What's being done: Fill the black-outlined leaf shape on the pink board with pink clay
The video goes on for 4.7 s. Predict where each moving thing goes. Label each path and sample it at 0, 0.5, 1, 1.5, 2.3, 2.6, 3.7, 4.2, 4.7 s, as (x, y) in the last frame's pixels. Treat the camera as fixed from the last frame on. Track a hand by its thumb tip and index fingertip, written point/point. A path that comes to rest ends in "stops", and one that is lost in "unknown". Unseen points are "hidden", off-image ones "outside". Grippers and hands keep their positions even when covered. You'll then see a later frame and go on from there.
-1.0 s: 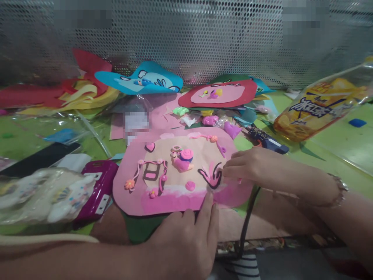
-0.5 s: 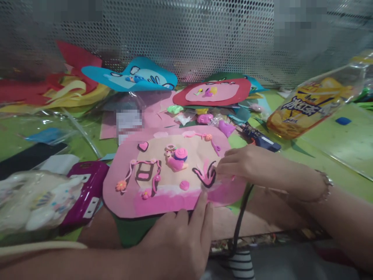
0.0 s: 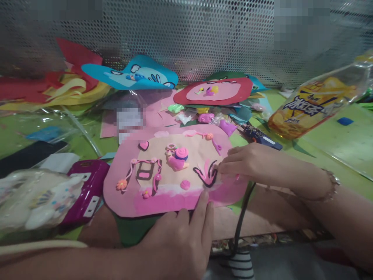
piece of pink clay: hidden hidden hidden (248, 164) hidden hidden hidden (239, 153) (246, 147)
right hand: (228, 172)/(227, 181) (228, 174)/(231, 184) (227, 176)/(229, 185) (228, 163)/(220, 168) (228, 174)/(230, 183) (229, 174)/(229, 184) unknown

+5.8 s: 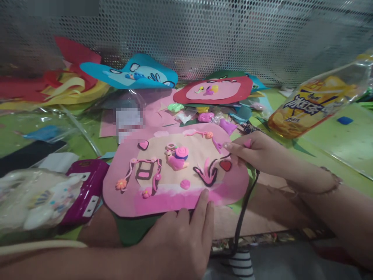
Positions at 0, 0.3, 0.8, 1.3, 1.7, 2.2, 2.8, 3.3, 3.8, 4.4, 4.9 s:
piece of pink clay: (247, 144) (245, 143) (244, 142) (242, 146) (235, 154) (230, 164) hidden hidden hidden hidden (227, 168)
right hand: (219, 150)/(236, 168) (219, 156)/(223, 165) (222, 160)/(222, 165) (219, 152)/(232, 164) (220, 162)/(220, 167) (218, 168)/(214, 173) (236, 172)/(216, 179) (234, 174)/(217, 180) (231, 172)/(217, 182) (232, 174)/(219, 183) (219, 170)/(214, 175)

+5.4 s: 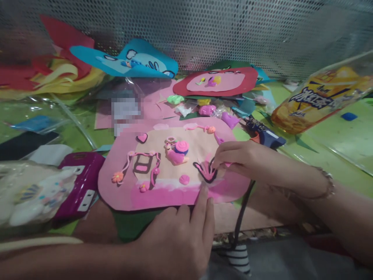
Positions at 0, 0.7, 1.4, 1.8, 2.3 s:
right hand: (220, 166)/(215, 171) (227, 162)/(212, 169) (226, 160)/(218, 168) (234, 159)/(220, 167) (236, 167)/(222, 172)

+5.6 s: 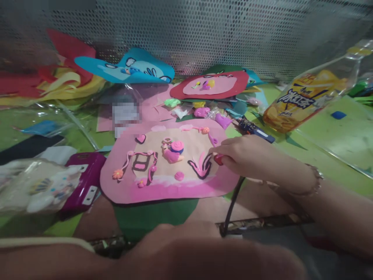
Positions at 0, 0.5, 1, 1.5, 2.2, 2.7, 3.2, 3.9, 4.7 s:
piece of pink clay: hidden hidden (233, 162) (228, 220) (231, 143) (228, 144) (227, 148) (222, 141) hidden
right hand: (222, 154)/(214, 157) (221, 155)/(213, 159) (225, 164)/(207, 164) (217, 227)/(204, 226) (231, 130)/(224, 155) (212, 151)/(212, 160) (211, 157)/(211, 165) (218, 144)/(208, 139) unknown

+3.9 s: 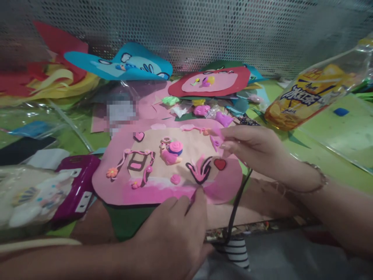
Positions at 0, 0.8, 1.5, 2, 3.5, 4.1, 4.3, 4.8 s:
left hand: (207, 240)/(204, 205) (207, 238)/(210, 196) (206, 239)/(209, 195) (208, 241)/(207, 202) stops

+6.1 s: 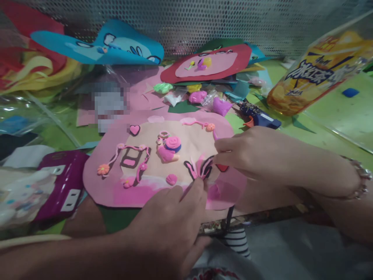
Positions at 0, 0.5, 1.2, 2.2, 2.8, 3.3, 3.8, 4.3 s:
right hand: (228, 158)/(231, 167) (227, 162)/(232, 169) (228, 181)/(230, 183) (231, 179)/(232, 181) (227, 182)/(231, 185) (231, 180)/(234, 184) (232, 186)/(231, 182) (231, 183)/(235, 183)

